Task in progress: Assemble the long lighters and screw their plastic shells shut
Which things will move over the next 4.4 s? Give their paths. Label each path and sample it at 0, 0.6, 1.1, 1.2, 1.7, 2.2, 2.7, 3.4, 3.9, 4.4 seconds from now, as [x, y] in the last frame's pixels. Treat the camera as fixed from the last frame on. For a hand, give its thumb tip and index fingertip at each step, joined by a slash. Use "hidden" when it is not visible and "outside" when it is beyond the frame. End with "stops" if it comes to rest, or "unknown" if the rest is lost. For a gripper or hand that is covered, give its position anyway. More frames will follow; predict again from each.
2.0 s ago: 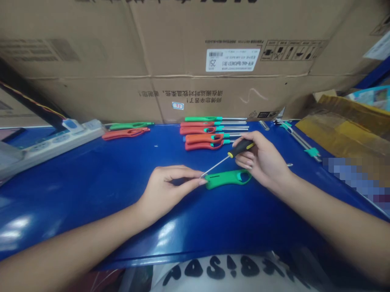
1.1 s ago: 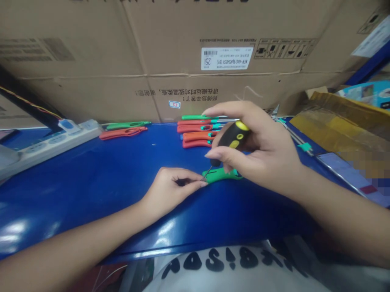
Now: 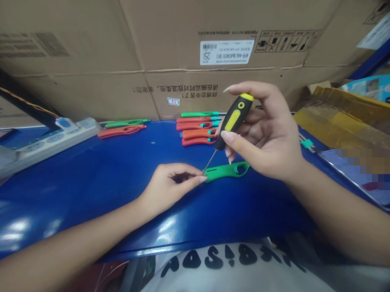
black and yellow screwdriver: [227, 130] [224, 137] [223, 137] [223, 138] [220, 142] [215, 142] [221, 147] [213, 152] [217, 149] [218, 149]
left hand: [206, 179]/[204, 178] [207, 182]/[206, 183] [201, 173]/[202, 158] [200, 169]/[201, 158] [208, 182]/[209, 164] [209, 184]/[210, 172] [210, 186]/[213, 172] [209, 186]/[214, 177] stops
right hand: [221, 139]/[229, 92] [213, 148]/[215, 106] [212, 147]/[213, 112] [212, 148]/[213, 113] [212, 153]/[208, 119] [210, 154]/[202, 119] [215, 148]/[203, 120] [219, 147]/[198, 129] [216, 148]/[202, 132] [217, 146]/[201, 125]

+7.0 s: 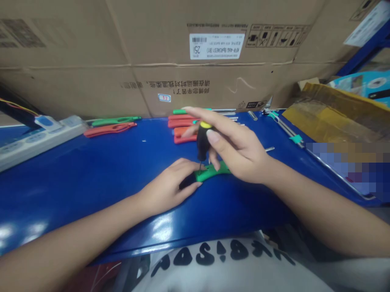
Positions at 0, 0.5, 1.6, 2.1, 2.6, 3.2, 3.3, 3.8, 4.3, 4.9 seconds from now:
black and yellow screwdriver: [204, 144] [210, 145] [201, 148] [205, 153] [199, 151] [203, 148] [199, 147] [295, 75] [272, 115] [267, 118]
green long lighter: [221, 168] [219, 169] [220, 169] [207, 175] [218, 170] [218, 169] [221, 168] [222, 164] [217, 129] [202, 107]
left hand: [200, 183]/[207, 172] [200, 183]/[207, 171] [200, 183]/[206, 172] [199, 183]/[206, 171] [200, 183]/[205, 172] [200, 183]/[206, 171] [200, 183]/[206, 172] [198, 182]/[204, 163] [197, 136]/[206, 126] [184, 110]/[186, 107]
right hand: [208, 141]/[187, 125] [201, 151]/[189, 131] [205, 145]/[183, 133] [195, 161]/[181, 142] [205, 150]/[185, 138] [199, 151]/[185, 134] [201, 147]/[183, 131] [260, 94]/[266, 87] [261, 119]/[258, 119] [254, 131]/[249, 126]

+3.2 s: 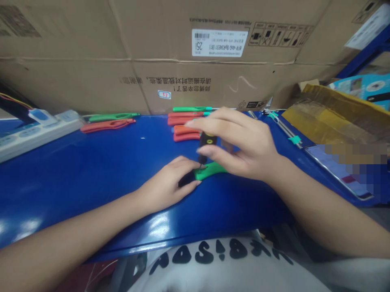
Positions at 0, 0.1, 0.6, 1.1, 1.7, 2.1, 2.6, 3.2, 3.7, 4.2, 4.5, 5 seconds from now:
black and yellow screwdriver: [207, 144] [202, 144] [277, 89] [267, 118] [262, 121] [259, 122] [255, 124] stops
green long lighter: [218, 168] [221, 167] [222, 163] [217, 128] [202, 105] [204, 105] [201, 108] stops
red plastic shell half: [107, 125] [107, 125] [107, 125] [107, 125] [107, 125] [107, 125] [112, 119] [114, 117] [115, 104] [210, 176] [204, 157] [207, 174]
red plastic shell half: [107, 128] [107, 128] [107, 128] [107, 128] [107, 128] [107, 128] hidden hidden hidden hidden [200, 164] [194, 152]
left hand: [199, 181]/[205, 170] [199, 182]/[205, 170] [197, 181]/[204, 161] [197, 134]/[206, 125] [184, 108]/[187, 105] [182, 104]/[184, 102] [145, 104]/[131, 113] [123, 121]/[114, 122] [120, 115]/[118, 120] [206, 182]/[203, 180] [196, 167]/[195, 148] [190, 157]/[190, 146]
right hand: [201, 148]/[186, 130] [203, 144]/[184, 128] [262, 93]/[269, 85] [261, 119]/[258, 119] [254, 131]/[249, 126] [249, 127]/[244, 122] [254, 117]/[251, 115] [260, 115]/[255, 113] [255, 116]/[249, 112] [210, 180]/[208, 178] [219, 161]/[220, 161] [221, 155]/[228, 158]

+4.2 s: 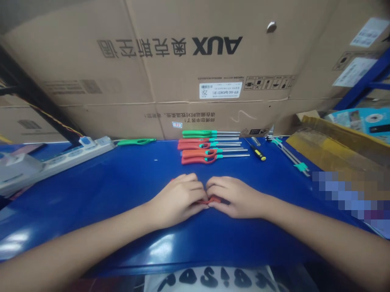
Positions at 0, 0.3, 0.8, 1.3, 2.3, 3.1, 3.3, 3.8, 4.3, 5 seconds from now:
red plastic shell half: [210, 200] [205, 181] [208, 197] [204, 198] [206, 194] [197, 187] [197, 187] [197, 187] [200, 188] [200, 187]
red plastic shell half: hidden [202, 188] [198, 176] [202, 179] [196, 172] stops
metal nozzle tube with wires: [289, 156] [289, 156] [289, 156] [289, 156] [282, 149] [216, 175] [217, 174] [225, 186] [230, 183] [231, 181]
left hand: [208, 206]/[205, 203] [199, 190]/[200, 172] [195, 180]/[196, 169] [196, 180]/[197, 180] [186, 192]/[200, 188] [183, 187]/[194, 178] [194, 191]/[196, 185] [193, 185]/[191, 187] [195, 187]/[195, 188] [198, 186]/[200, 183]
right hand: [211, 204]/[210, 201] [220, 185]/[222, 185] [222, 180]/[230, 183] [235, 158]/[233, 159] [274, 139]/[274, 140] [223, 178]/[211, 174] [223, 177]/[211, 173] [222, 192]/[221, 192] [227, 188]/[222, 188] [229, 186]/[226, 186]

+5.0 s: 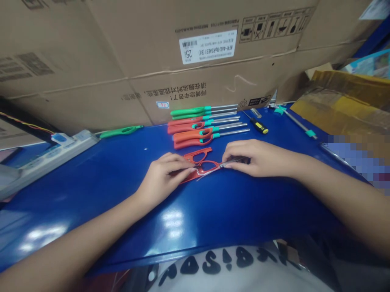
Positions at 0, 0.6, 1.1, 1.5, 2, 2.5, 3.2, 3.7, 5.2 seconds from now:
red plastic shell half: [196, 173] [197, 172] [197, 173] [197, 173] [197, 173] [197, 172] [197, 172] [199, 178] [204, 183]
metal nozzle tube with wires: [229, 163] [230, 165] [230, 162] [230, 163] [230, 162] [229, 162] [227, 163] [234, 170] [246, 169]
left hand: [194, 171]/[196, 167] [196, 171]/[198, 168] [193, 179]/[199, 171] [193, 180]/[199, 171] [192, 180]/[196, 172] [192, 181]/[195, 174] [192, 180]/[197, 173] [195, 184]/[201, 176] [201, 190]/[208, 180]
right hand: [228, 167]/[225, 167] [229, 170]/[226, 170] [230, 165]/[227, 168] [230, 166]/[227, 167] [230, 165]/[226, 168] [229, 164]/[224, 166] [229, 161]/[225, 164] [219, 171]/[219, 168] [215, 173]/[216, 175]

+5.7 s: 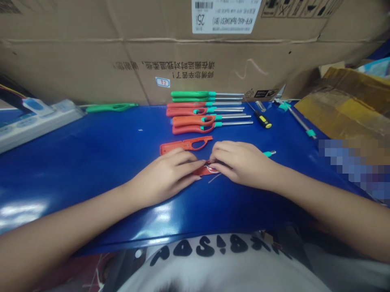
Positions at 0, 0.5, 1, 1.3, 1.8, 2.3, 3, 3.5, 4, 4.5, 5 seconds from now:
metal nozzle tube with wires: [249, 158] [250, 158] [250, 158] [249, 159] [249, 158] [249, 159] [251, 159] [252, 159] [254, 163] [238, 168] [237, 168]
left hand: [199, 177]/[207, 166] [199, 178]/[209, 163] [199, 180]/[206, 169] [200, 180]/[207, 171] [201, 181]/[209, 171] [202, 179]/[209, 170] [202, 181]/[210, 171] [202, 180]/[211, 170] [201, 182]/[213, 172] [200, 183]/[213, 161] [198, 182]/[210, 159]
right hand: [212, 165]/[214, 165] [215, 163]/[220, 165] [217, 169]/[223, 175] [217, 170]/[221, 174] [215, 170]/[221, 171] [216, 170]/[216, 170] [218, 170]/[218, 170] [217, 171]/[222, 171] [221, 170]/[225, 176] [218, 170]/[216, 167] [219, 169]/[211, 171]

